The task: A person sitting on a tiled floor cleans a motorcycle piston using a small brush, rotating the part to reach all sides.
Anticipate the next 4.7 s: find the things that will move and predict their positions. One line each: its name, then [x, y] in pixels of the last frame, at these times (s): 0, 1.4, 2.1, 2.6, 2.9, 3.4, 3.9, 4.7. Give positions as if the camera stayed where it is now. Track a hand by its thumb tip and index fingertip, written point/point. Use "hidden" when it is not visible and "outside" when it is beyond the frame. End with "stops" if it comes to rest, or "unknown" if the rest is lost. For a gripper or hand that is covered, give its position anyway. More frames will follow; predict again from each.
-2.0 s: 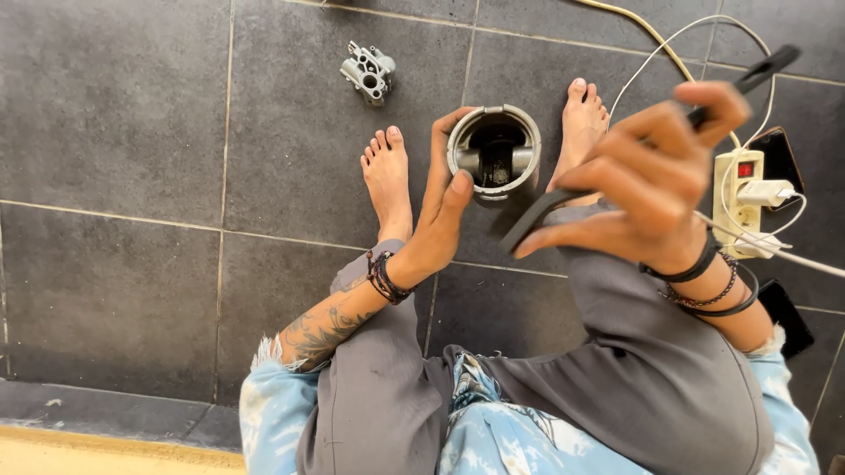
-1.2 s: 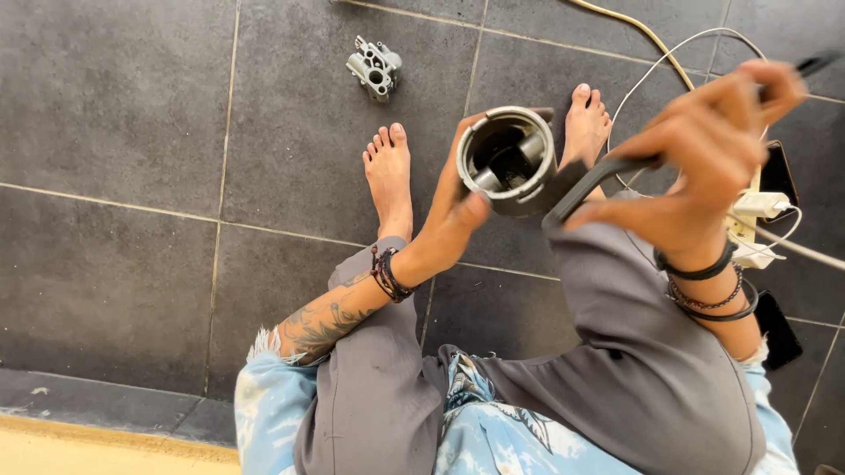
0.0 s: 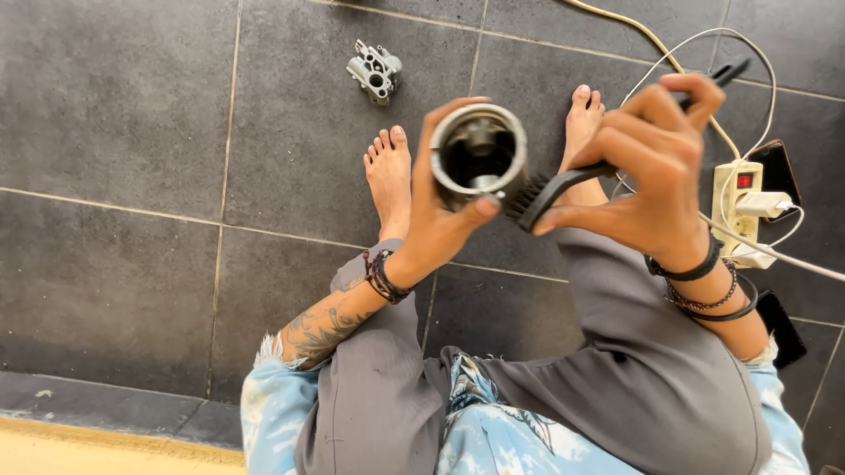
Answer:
gray metal piston: [479, 156] [494, 176] [486, 146] [492, 166] [515, 178] [513, 171] [513, 173] [516, 161]
black long-handled brush: [626, 148] [616, 165] [617, 158] [650, 154] [675, 154] [660, 157] [666, 158] [653, 160]
left hand: [509, 211]/[477, 109] [474, 203]/[504, 128] [452, 177]/[468, 103] [510, 226]/[466, 114] [525, 237]/[519, 129] [514, 207]/[516, 127] [514, 208]/[511, 128] [493, 192]/[501, 117]
right hand: [524, 225]/[582, 178] [547, 240]/[599, 187] [519, 239]/[574, 188] [529, 245]/[586, 185] [560, 256]/[621, 175] [555, 239]/[613, 183] [550, 239]/[612, 182] [544, 242]/[602, 180]

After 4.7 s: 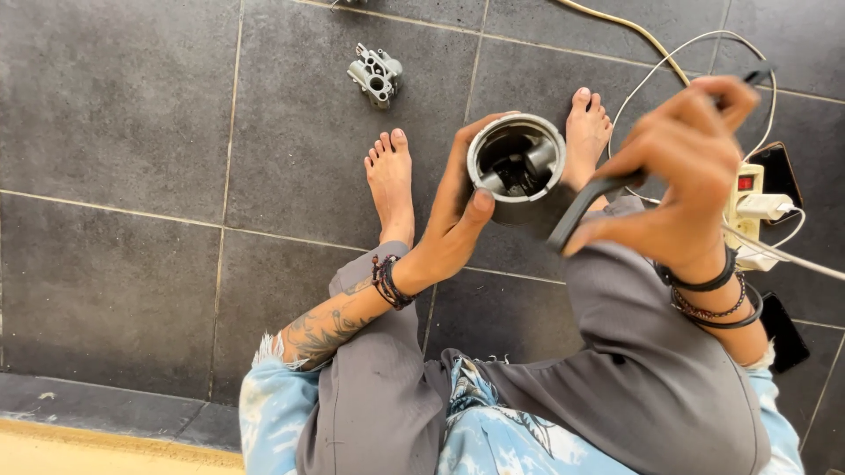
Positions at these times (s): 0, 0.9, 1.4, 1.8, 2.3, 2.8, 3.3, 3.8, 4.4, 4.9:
gray metal piston: [516, 164] [510, 168] [505, 171] [496, 182] [524, 201] [517, 190] [512, 192] [520, 180] [520, 190] [523, 198]
black long-handled brush: [654, 164] [642, 200] [645, 205] [675, 158] [667, 156] [671, 159] [684, 149] [681, 162] [673, 188] [701, 161]
left hand: [493, 194]/[502, 120] [528, 186]/[553, 168] [526, 204]/[533, 162] [515, 238]/[476, 130] [528, 247]/[531, 152] [516, 243]/[508, 123] [522, 256]/[504, 138] [511, 226]/[506, 127] [527, 254]/[501, 137] [528, 266]/[507, 142]
right hand: [544, 244]/[602, 183] [573, 184]/[586, 179] [589, 193]/[607, 185] [638, 185]/[652, 155] [585, 243]/[617, 180] [553, 261]/[595, 202] [557, 258]/[610, 183] [549, 253]/[612, 192] [542, 264]/[606, 206] [563, 265]/[626, 189]

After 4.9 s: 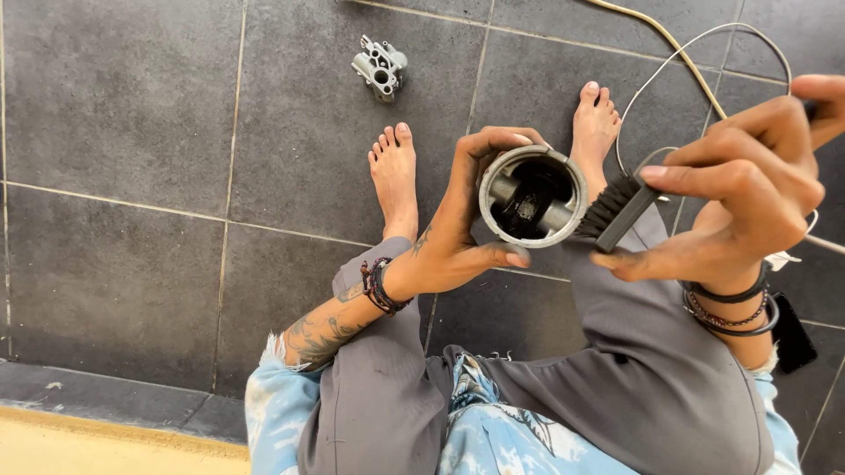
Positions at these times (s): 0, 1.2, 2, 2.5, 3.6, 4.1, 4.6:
gray metal piston: [532, 197] [529, 191] [515, 191] [500, 180] [493, 206] [487, 176] [494, 163]
black long-handled brush: [720, 158] [719, 175] [720, 152] [684, 177] [706, 149] [679, 161] [681, 142]
left hand: [536, 267]/[515, 138] [519, 248]/[520, 135] [504, 244]/[501, 127] [484, 228]/[487, 118] [496, 290]/[485, 121] [490, 239]/[482, 114] [463, 198]/[482, 100]
right hand: [571, 264]/[639, 186] [555, 281]/[606, 201] [556, 244]/[623, 174] [520, 275]/[566, 212] [550, 251]/[610, 180] [524, 246]/[571, 191] [528, 236]/[584, 172]

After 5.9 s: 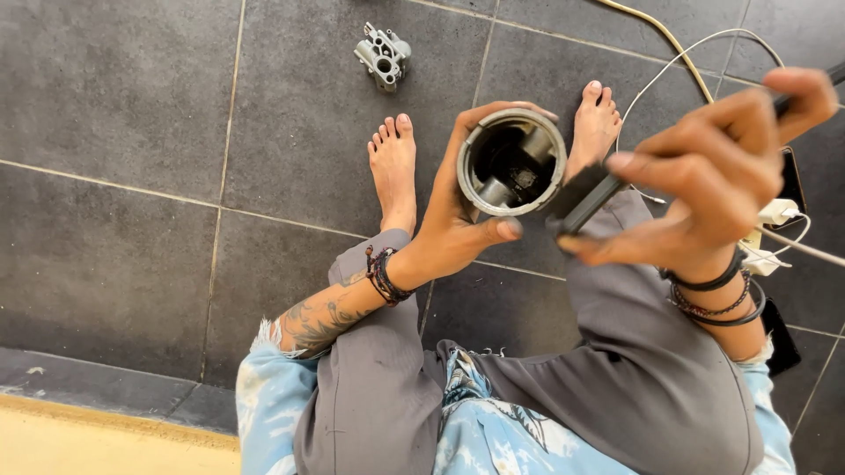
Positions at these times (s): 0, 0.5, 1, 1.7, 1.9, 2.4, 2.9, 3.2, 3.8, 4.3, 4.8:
gray metal piston: [511, 164] [502, 162] [508, 163] [512, 154] [508, 139] [524, 158] [525, 176] [524, 175] [504, 185] [495, 177] [504, 157]
black long-handled brush: [706, 144] [686, 164] [699, 142] [696, 140] [690, 131] [706, 142] [648, 135] [644, 143] [665, 164] [687, 135] [679, 155]
left hand: [525, 234]/[512, 110] [519, 231]/[505, 108] [522, 230]/[505, 110] [512, 209]/[501, 103] [485, 167]/[490, 89] [531, 224]/[511, 93] [555, 235]/[525, 123] [558, 236]/[528, 143] [531, 255]/[508, 112] [528, 244]/[490, 118] [494, 189]/[489, 108]
right hand: [539, 241]/[603, 166] [522, 238]/[578, 190] [537, 238]/[596, 178] [538, 222]/[591, 176] [529, 206]/[587, 172] [554, 242]/[622, 163] [604, 181]/[622, 145] [599, 201]/[616, 156] [566, 261]/[601, 196] [547, 249]/[592, 188] [529, 250]/[577, 194]

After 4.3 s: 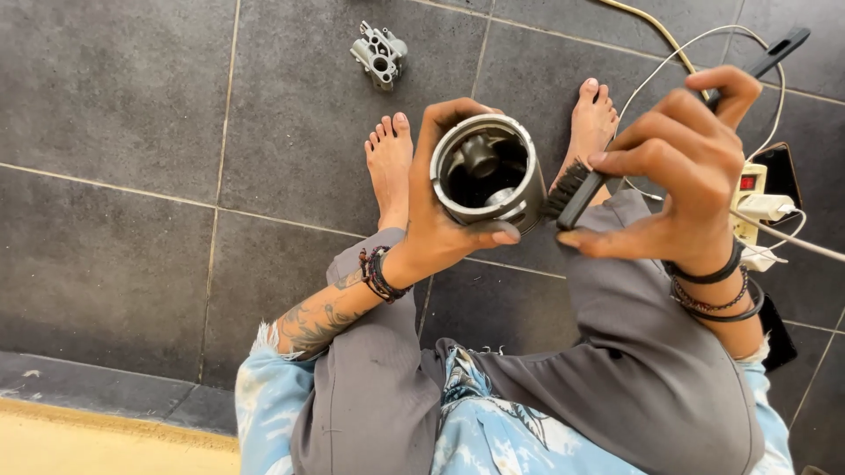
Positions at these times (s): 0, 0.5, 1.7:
gray metal piston: [487, 173] [496, 152] [505, 167]
black long-handled brush: [680, 127] [672, 146] [692, 142]
left hand: [521, 240]/[481, 113] [486, 185]/[480, 103] [526, 224]/[499, 107]
right hand: [541, 245]/[585, 182] [523, 246]/[570, 189] [534, 241]/[588, 178]

